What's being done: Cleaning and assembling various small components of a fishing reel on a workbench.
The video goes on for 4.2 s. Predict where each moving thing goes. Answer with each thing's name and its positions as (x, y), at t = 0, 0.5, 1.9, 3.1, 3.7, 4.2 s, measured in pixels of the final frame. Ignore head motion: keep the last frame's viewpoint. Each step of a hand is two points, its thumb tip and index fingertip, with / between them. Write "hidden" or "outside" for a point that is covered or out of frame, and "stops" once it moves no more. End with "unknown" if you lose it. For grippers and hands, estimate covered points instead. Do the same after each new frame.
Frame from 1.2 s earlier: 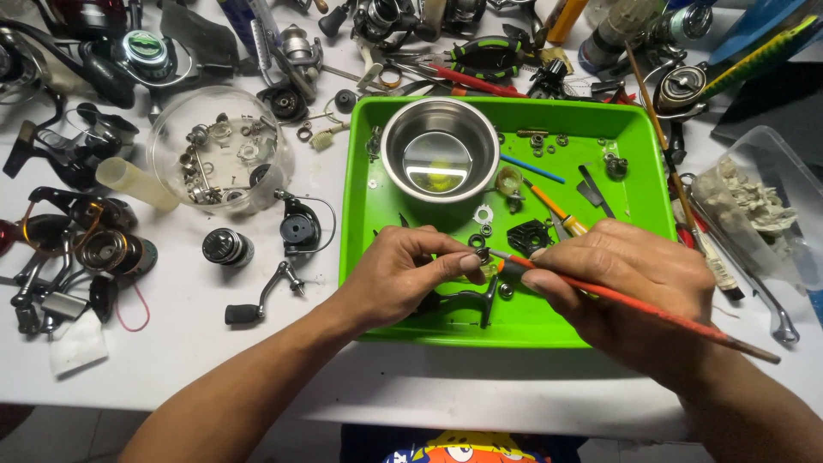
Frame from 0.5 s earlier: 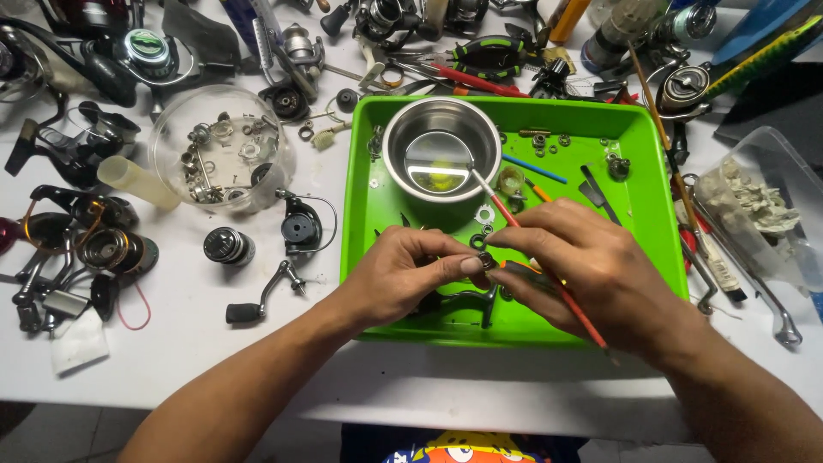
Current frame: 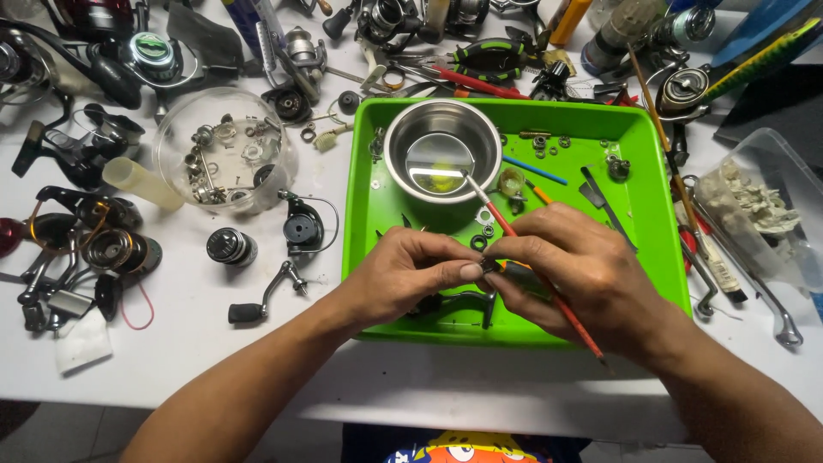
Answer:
red-handled paintbrush: (539, 273) (538, 279) (579, 170) (650, 224) (642, 230) (643, 251)
small metal ball bearing: (487, 264) (477, 273) (460, 244) stops
left hand: (476, 273)/(490, 267) (467, 279)/(485, 267) (453, 246)/(469, 235) (452, 252)/(467, 246) (453, 254)/(466, 243) (454, 250)/(464, 240)
right hand: (486, 275)/(491, 252) (483, 282)/(482, 258) (544, 173)/(539, 166) (588, 234)/(567, 226) (566, 234)/(550, 231) (562, 254)/(547, 244)

